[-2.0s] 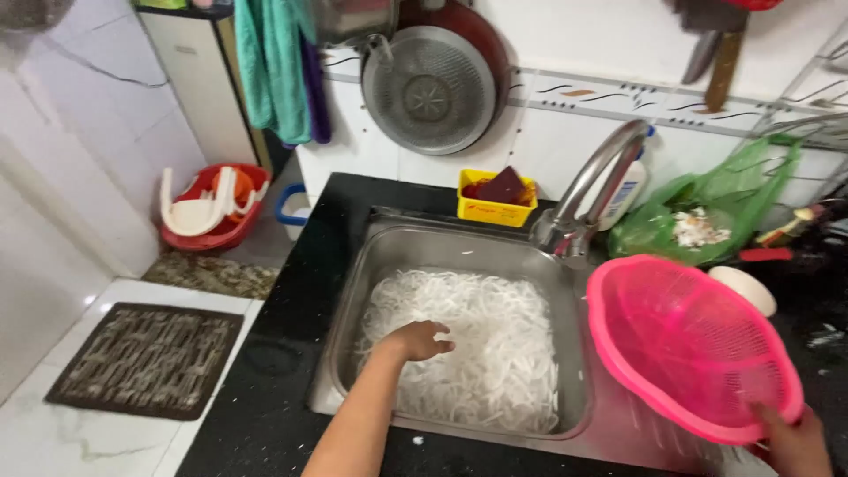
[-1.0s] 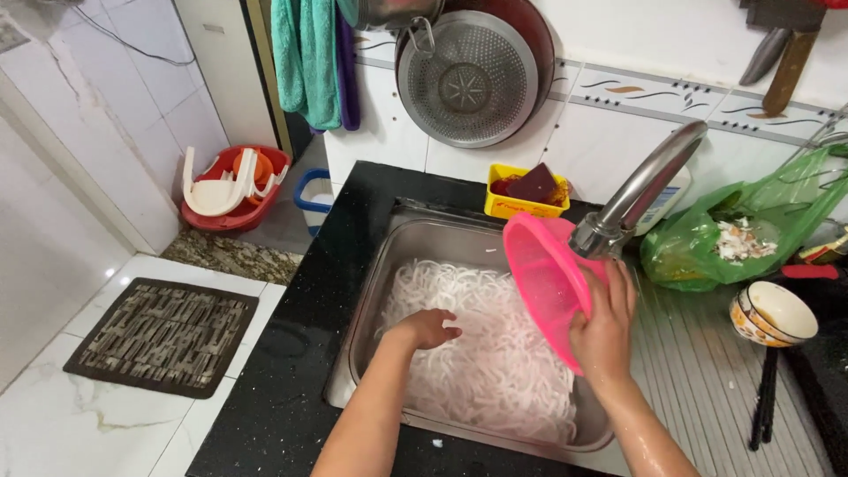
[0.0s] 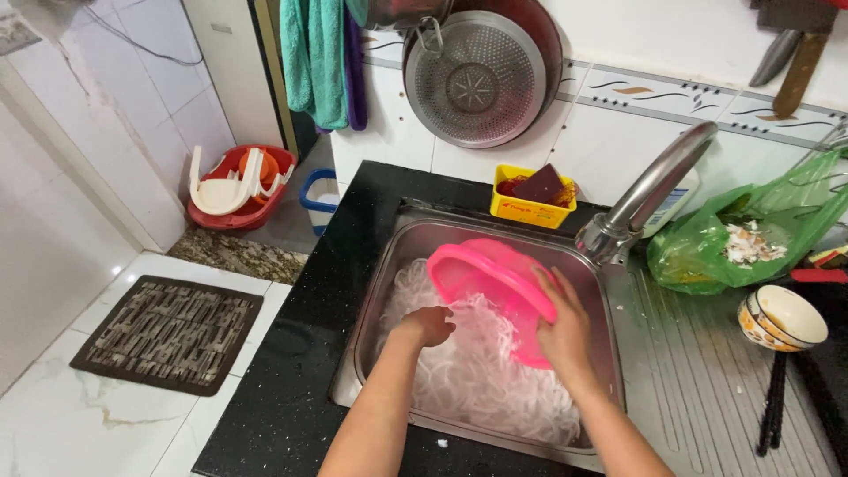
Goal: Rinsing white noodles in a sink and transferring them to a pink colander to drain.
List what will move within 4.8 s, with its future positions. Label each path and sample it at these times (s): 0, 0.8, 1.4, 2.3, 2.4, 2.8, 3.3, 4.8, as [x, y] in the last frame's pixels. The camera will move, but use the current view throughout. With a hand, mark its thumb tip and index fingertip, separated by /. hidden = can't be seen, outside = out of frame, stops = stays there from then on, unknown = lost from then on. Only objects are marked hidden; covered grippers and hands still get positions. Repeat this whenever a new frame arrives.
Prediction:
pink plastic colander: [497, 294] [456, 286] [487, 280] [493, 373] [488, 353] [492, 302] [485, 280] [469, 319]
white noodles: [474, 358] [474, 358] [474, 358] [474, 358] [474, 358] [474, 358] [474, 358] [445, 312]
left hand: [454, 326]/[449, 316] [449, 349]/[446, 341] [454, 356]/[454, 350] [410, 312]/[424, 301] [410, 314]/[422, 305] [410, 308]/[412, 306] [412, 309]/[408, 306] [476, 309]/[476, 300]
right hand: [540, 318]/[533, 270] [516, 313]/[491, 267] [545, 304]/[517, 271] [572, 425]/[532, 359] [555, 400]/[526, 339] [530, 306]/[499, 287] [527, 282]/[480, 271] [507, 333]/[524, 345]

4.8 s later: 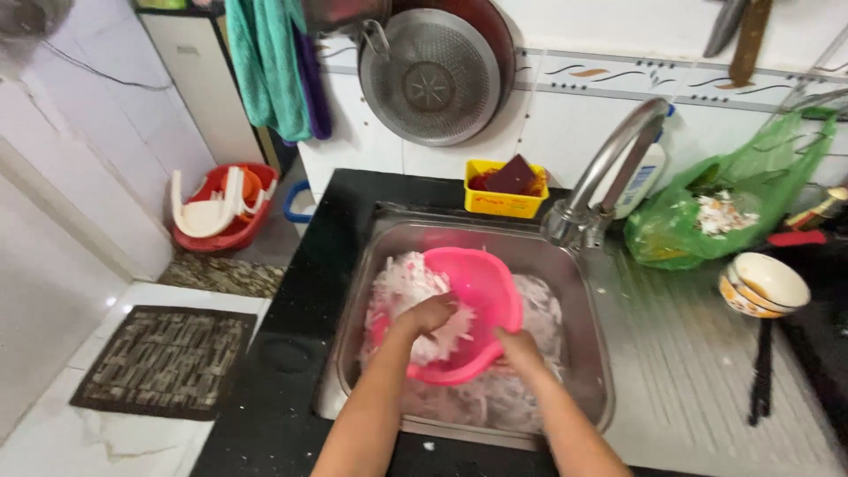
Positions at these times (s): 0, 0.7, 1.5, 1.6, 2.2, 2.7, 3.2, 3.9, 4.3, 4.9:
pink plastic colander: [450, 315] [480, 312] [480, 312] [480, 312] [480, 312] [483, 317] [471, 324] [480, 308] [500, 277] [496, 297]
white noodles: [424, 311] [474, 320] [459, 388] [459, 381] [475, 319] [479, 320] [464, 331] [470, 317] [487, 274] [488, 291]
left hand: [459, 304]/[460, 296] [409, 336]/[399, 309] [459, 354]/[450, 358] [468, 345]/[461, 349] [462, 278]/[454, 275] [446, 336]/[434, 300] [413, 325]/[391, 311] [425, 304]/[401, 285] [420, 279]/[413, 250] [428, 291]/[421, 268]
right hand: [488, 325]/[508, 336] [504, 379]/[512, 364] [461, 371]/[450, 383] [468, 357]/[452, 371] [513, 301]/[502, 289] [530, 337]/[557, 303] [520, 338]/[530, 343] [542, 321]/[544, 323] [570, 309]/[573, 298] [560, 327]/[559, 318]

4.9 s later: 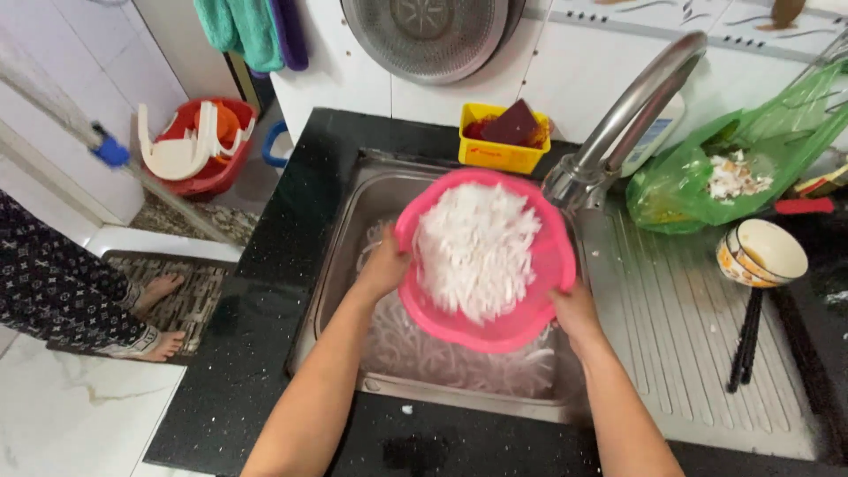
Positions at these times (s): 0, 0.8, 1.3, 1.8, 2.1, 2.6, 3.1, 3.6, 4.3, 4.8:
pink plastic colander: [485, 260] [486, 249] [491, 260] [533, 256] [524, 266] [484, 306] [476, 301] [530, 262] [474, 302] [479, 303]
white noodles: [477, 252] [482, 239] [483, 264] [530, 261] [517, 277] [463, 325] [452, 321] [514, 271] [454, 322] [448, 327]
left hand: [412, 252]/[405, 226] [411, 246]/[405, 229] [411, 246]/[408, 223] [404, 250]/[392, 224] [423, 281]/[417, 264] [442, 348]/[448, 354] [408, 221]/[407, 224] [423, 247]/[422, 235] [418, 336]/[417, 346] [414, 238]/[422, 238]
right hand: [549, 291]/[549, 282] [544, 285]/[549, 275] [542, 288]/[549, 285] [591, 282]/[594, 276] [581, 272]/[587, 262] [547, 308]/[543, 319] [540, 306]/[528, 305] [579, 280]/[602, 258] [533, 309]/[532, 304] [539, 308]/[528, 307]

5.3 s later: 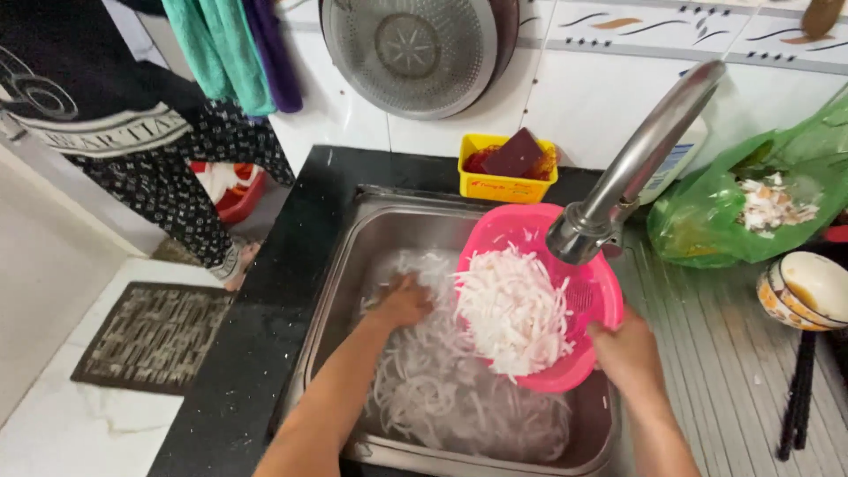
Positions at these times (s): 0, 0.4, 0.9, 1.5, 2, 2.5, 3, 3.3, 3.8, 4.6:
pink plastic colander: [539, 297] [522, 315] [526, 341] [542, 355] [547, 356] [549, 357] [543, 356] [483, 348] [493, 324] [503, 305]
white noodles: [511, 311] [508, 331] [499, 369] [509, 377] [503, 370] [518, 358] [503, 368] [437, 361] [447, 319] [522, 302]
left hand: [432, 305]/[430, 295] [401, 392]/[396, 385] [445, 334]/[431, 330] [549, 328]/[546, 312] [421, 296]/[421, 279] [484, 330]/[486, 327] [488, 308]/[508, 300] [477, 297]/[501, 292] [405, 288]/[413, 264] [422, 314]/[398, 277]
right hand: [595, 326]/[590, 313] [590, 335]/[583, 270] [563, 368]/[572, 293] [580, 343]/[592, 366] [567, 362]/[620, 318] [566, 391]/[607, 324] [582, 374]/[607, 325] [543, 364]/[543, 347] [561, 351]/[554, 341] [585, 347]/[604, 329]

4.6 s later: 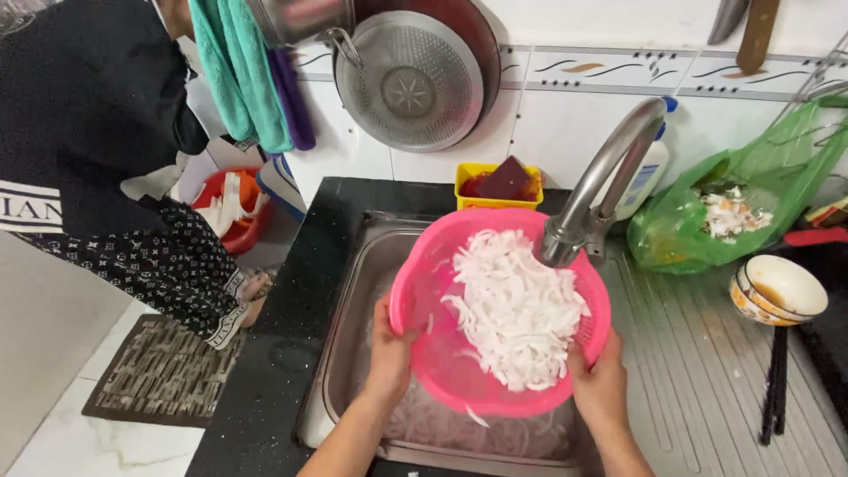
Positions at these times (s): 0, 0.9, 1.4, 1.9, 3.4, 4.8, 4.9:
pink plastic colander: [500, 313] [459, 277] [493, 252] [557, 266] [520, 309] [488, 350] [488, 343]
white noodles: [517, 309] [462, 294] [489, 270] [555, 288] [526, 316] [473, 369] [475, 365]
left hand: [429, 323]/[405, 293] [395, 314]/[381, 283] [383, 273]/[397, 258] [417, 302]/[398, 283] [422, 336]/[426, 325] [414, 327]/[407, 331] [422, 332]/[420, 336]
right hand: [575, 347]/[591, 331] [573, 312]/[541, 293] [545, 316]/[545, 302] [604, 330]/[594, 311] [581, 339]/[575, 327] [542, 347]/[563, 330] [545, 328]/[563, 322]

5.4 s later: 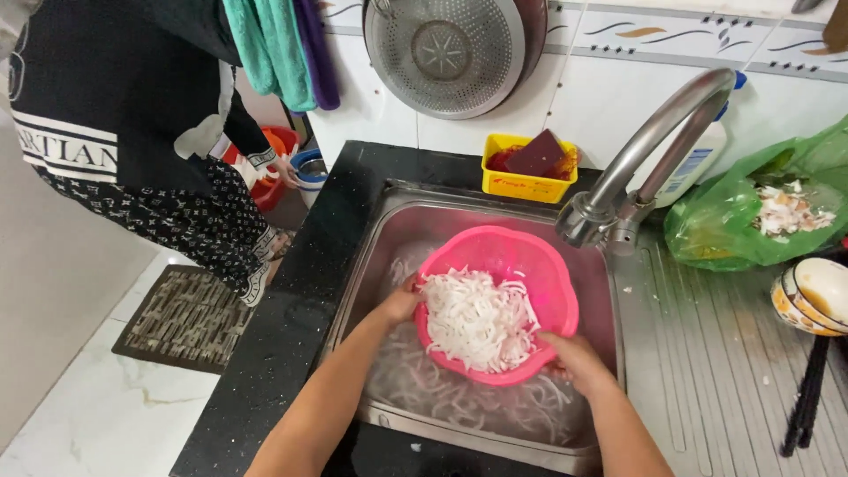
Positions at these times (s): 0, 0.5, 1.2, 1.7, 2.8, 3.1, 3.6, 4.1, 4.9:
pink plastic colander: [496, 305] [503, 290] [499, 340] [500, 340] [489, 338] [487, 334] [513, 302] [510, 299] [503, 294]
white noodles: [478, 319] [492, 302] [498, 358] [493, 363] [478, 346] [486, 331] [506, 303] [503, 299] [496, 298]
left hand: [432, 300]/[428, 275] [427, 295]/[424, 276] [480, 360]/[488, 373] [428, 319]/[410, 311] [496, 321]/[448, 310] [556, 317]/[529, 298] [416, 302]/[416, 286] [460, 355]/[462, 354] [542, 406]/[529, 374]
right hand: [533, 329]/[541, 336] [551, 302]/[554, 299] [575, 347]/[566, 345] [562, 348]/[557, 335] [552, 362]/[545, 352] [551, 358]/[544, 350] [557, 334]/[563, 323] [563, 324]/[566, 310] [560, 304]/[560, 291]

